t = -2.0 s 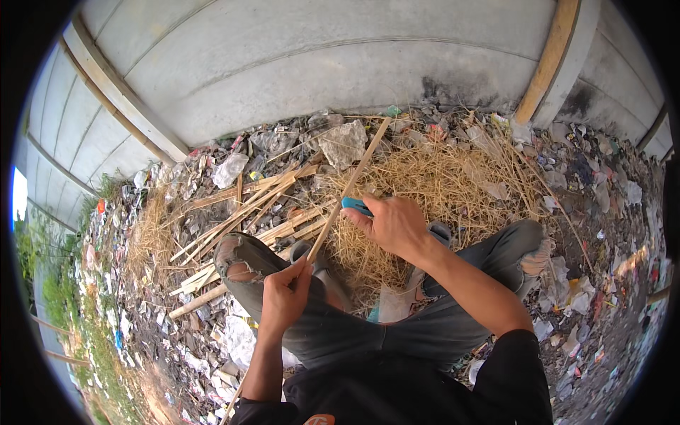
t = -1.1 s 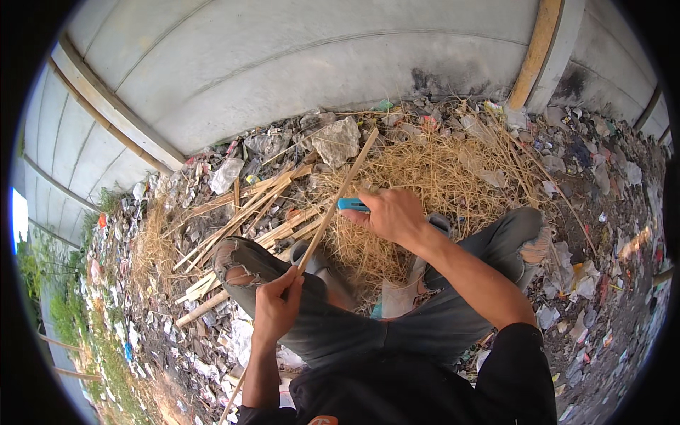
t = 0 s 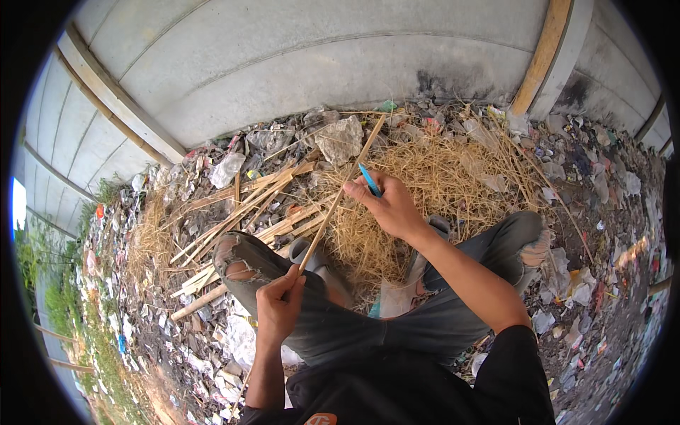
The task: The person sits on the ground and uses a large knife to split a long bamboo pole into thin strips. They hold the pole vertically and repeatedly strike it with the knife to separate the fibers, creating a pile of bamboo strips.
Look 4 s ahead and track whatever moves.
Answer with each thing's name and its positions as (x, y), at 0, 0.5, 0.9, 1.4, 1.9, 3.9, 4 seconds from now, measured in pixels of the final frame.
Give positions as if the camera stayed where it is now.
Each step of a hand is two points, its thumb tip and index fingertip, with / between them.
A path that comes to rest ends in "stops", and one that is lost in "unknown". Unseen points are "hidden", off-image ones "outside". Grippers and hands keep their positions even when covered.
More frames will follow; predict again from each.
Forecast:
thin bamboo strip: (304, 263) (320, 248) (320, 250) (308, 259) stops
blue utility knife: (371, 182) (342, 232) (338, 238) (367, 196) (363, 199) (334, 250) (333, 250)
left hand: (301, 279)/(297, 265) (317, 264)/(312, 248) (315, 271)/(311, 255) (305, 276)/(301, 262) (306, 284)/(304, 271) (315, 265)/(313, 258) (314, 266)/(312, 258)
right hand: (350, 185)/(362, 198) (334, 241)/(359, 235) (339, 233)/(361, 226) (359, 203)/(381, 208) (354, 207)/(375, 212) (330, 260)/(354, 251) (329, 259)/(353, 250)

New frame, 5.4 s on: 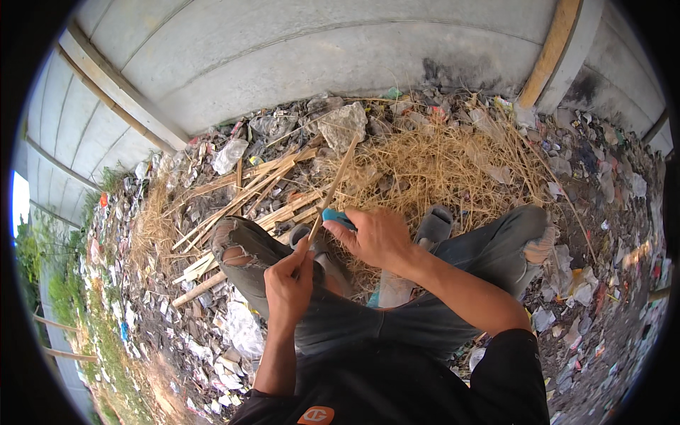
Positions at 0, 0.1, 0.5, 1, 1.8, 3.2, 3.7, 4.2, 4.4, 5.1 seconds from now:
thin bamboo strip: (303, 255) (301, 266) (301, 263) (297, 268) (301, 273) (407, 190) (433, 116) (372, 61) (330, 63) (589, 98)
blue utility knife: (338, 218) (370, 174) (366, 178) (395, 154) (397, 147) (593, 120) (492, 91) (395, 136) (361, 190) (615, 122)
left hand: (310, 256)/(305, 241) (310, 262)/(304, 247) (307, 260)/(306, 243) (303, 269)/(302, 252) (304, 275)/(299, 262) (243, 271)/(243, 263) (303, 268)/(311, 278) (336, 256)/(352, 276) (331, 243)/(342, 267) (347, 278)/(352, 270)
right hand: (337, 214)/(361, 219) (349, 194)/(373, 203) (352, 190)/(373, 194) (378, 162)/(396, 180) (386, 153)/(404, 176) (596, 90)/(585, 92) (456, 81)/(440, 98) (343, 151)/(342, 150) (322, 208)/(332, 202) (587, 121)/(587, 140)

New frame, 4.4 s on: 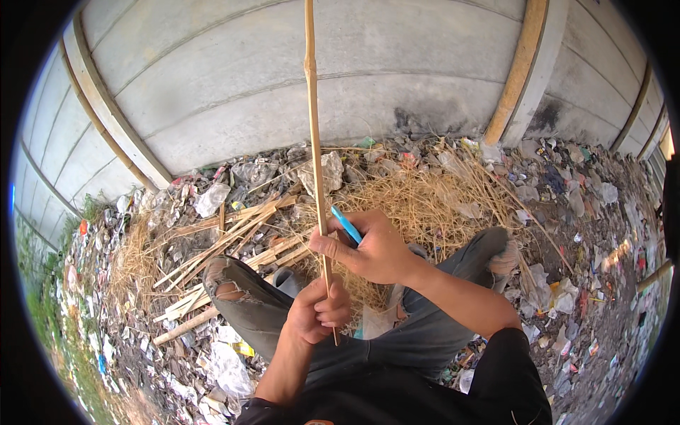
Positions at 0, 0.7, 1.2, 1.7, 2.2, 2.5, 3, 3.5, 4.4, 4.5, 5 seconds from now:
thin bamboo strip: (313, 117) (539, 128) (488, 191) stops
blue utility knife: (347, 226) (559, 142) (546, 203) (528, 126) (345, 122) (334, 171) (342, 179) (363, 140) hidden hidden hidden
wide bamboo slat: hidden hidden hidden hidden (242, 260) (242, 260) (254, 263) (254, 257) (183, 141) (199, 128) (314, 94)
machete: hidden (480, 272) (480, 272) hidden hidden hidden hidden hidden (481, 270) (478, 269) (502, 256)
left hand: (321, 274)/(332, 294) (334, 308)/(338, 301) (265, 289)/(259, 272) (237, 237)/(222, 216) (296, 279)/(298, 260) (247, 264)/(243, 263) (278, 258)/(277, 254) (262, 247)/(261, 243) (147, 47)/(159, 44) (150, 38)/(164, 35) (299, 41)/(298, 39)
right hand: (317, 241)/(322, 237) (533, 148)/(535, 163) (536, 205)/(543, 214) (522, 102)/(517, 107) (333, 133)/(347, 136) (329, 179)/(342, 176) (338, 188)/(350, 185) (358, 152)/(368, 154) (467, 293)/(477, 296) (474, 300)/(485, 302) (474, 304)/(477, 308)

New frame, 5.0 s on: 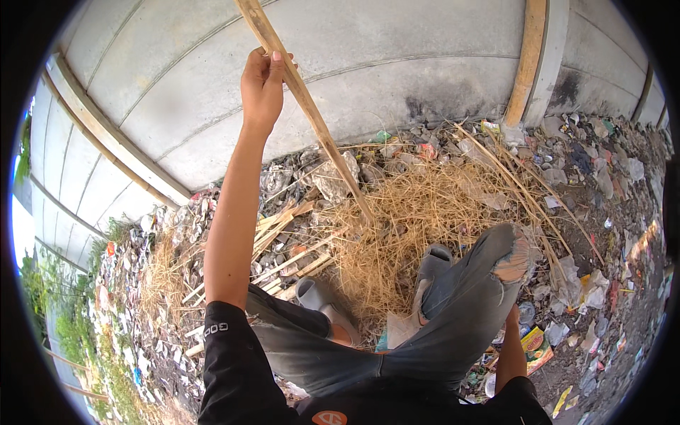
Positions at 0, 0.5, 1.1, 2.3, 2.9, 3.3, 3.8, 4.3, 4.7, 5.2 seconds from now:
wide bamboo slat: (305, 103) (275, 91) (293, 114) (289, 133) (302, 127) (291, 133) (282, 138) (292, 129) (325, 117) (315, 123)
machete: (533, 260) (570, 241) hidden hidden (558, 259) (581, 32) (510, 78) (395, 185) (364, 218) (434, 183)
left hand: (275, 48)/(279, 45) outside outside outside/(220, 20) outside/(235, 19) (218, 2)/(209, 33) (209, 16)/(199, 49) (225, 1)/(211, 34) outside/(249, 10) outside/(247, 17)
right hand: (506, 303)/(509, 307) (560, 259)/(556, 263) unknown

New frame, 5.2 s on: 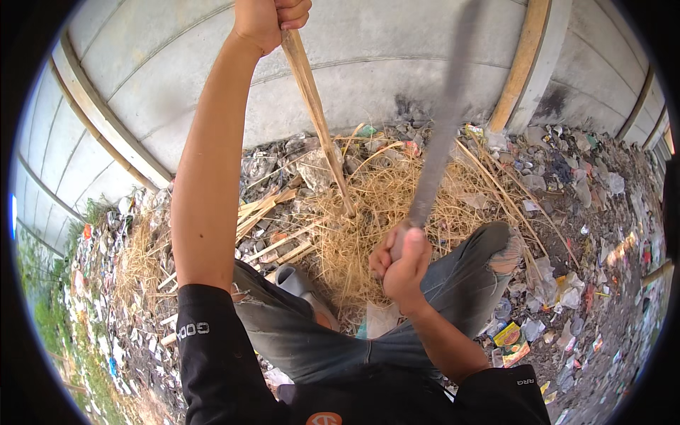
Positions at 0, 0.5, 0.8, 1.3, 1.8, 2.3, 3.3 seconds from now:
wide bamboo slat: (313, 106) (313, 107) (293, 111) (276, 113) (282, 107) (278, 110) (230, 132)
machete: (436, 159) (495, 170) (359, 176) (353, 210) (350, 220) (357, 245) (378, 194)
left hand: outside outside outside/(239, 7) outside/(220, 18) outside/(231, 32) outside/(235, 23) (160, 12)/(176, 27)
right hand: (429, 239)/(403, 252) (423, 232)/(392, 232) (372, 212)/(367, 241) (364, 235)/(362, 259) (356, 246)/(359, 268) (359, 257)/(355, 276) (384, 228)/(371, 253)

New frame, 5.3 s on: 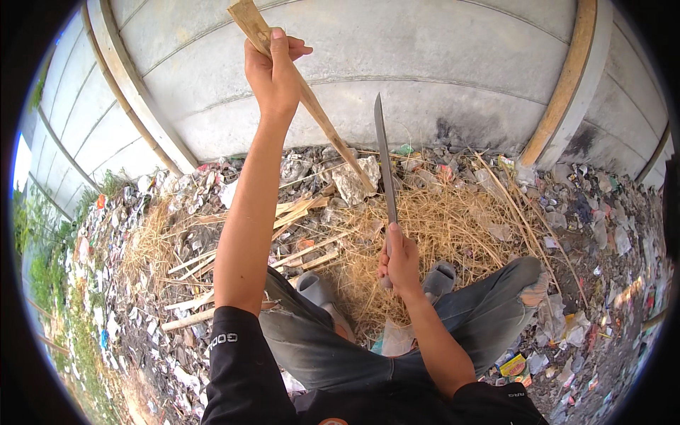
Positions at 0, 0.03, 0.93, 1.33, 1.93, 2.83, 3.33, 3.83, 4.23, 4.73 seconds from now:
wide bamboo slat: (308, 99) (307, 99) (344, 109) (341, 109) (338, 115) (325, 95) (287, 127) (342, 203) (421, 140) (341, 115)
machete: (388, 186) (386, 183) (543, 92) (440, 118) (453, 118) (399, 223) (408, 189) (448, 185) (531, 122) (449, 102)
left hand: (276, 30)/(284, 35) (270, 22)/(280, 28) outside/(326, 16) outside/(318, 19) outside/(312, 22) outside/(298, 33) (150, 83)/(198, 93) (125, 304)/(152, 300) (256, 235)/(280, 225) (344, 88)/(357, 87)
right hand: (395, 227)/(387, 253) (394, 225)/(387, 252) (533, 153)/(460, 169) (451, 172)/(416, 206) (440, 176)/(406, 201) (395, 233)/(389, 252) (374, 225)/(379, 236) (418, 183)/(414, 187) (457, 130)/(471, 142) (385, 174)/(385, 173)

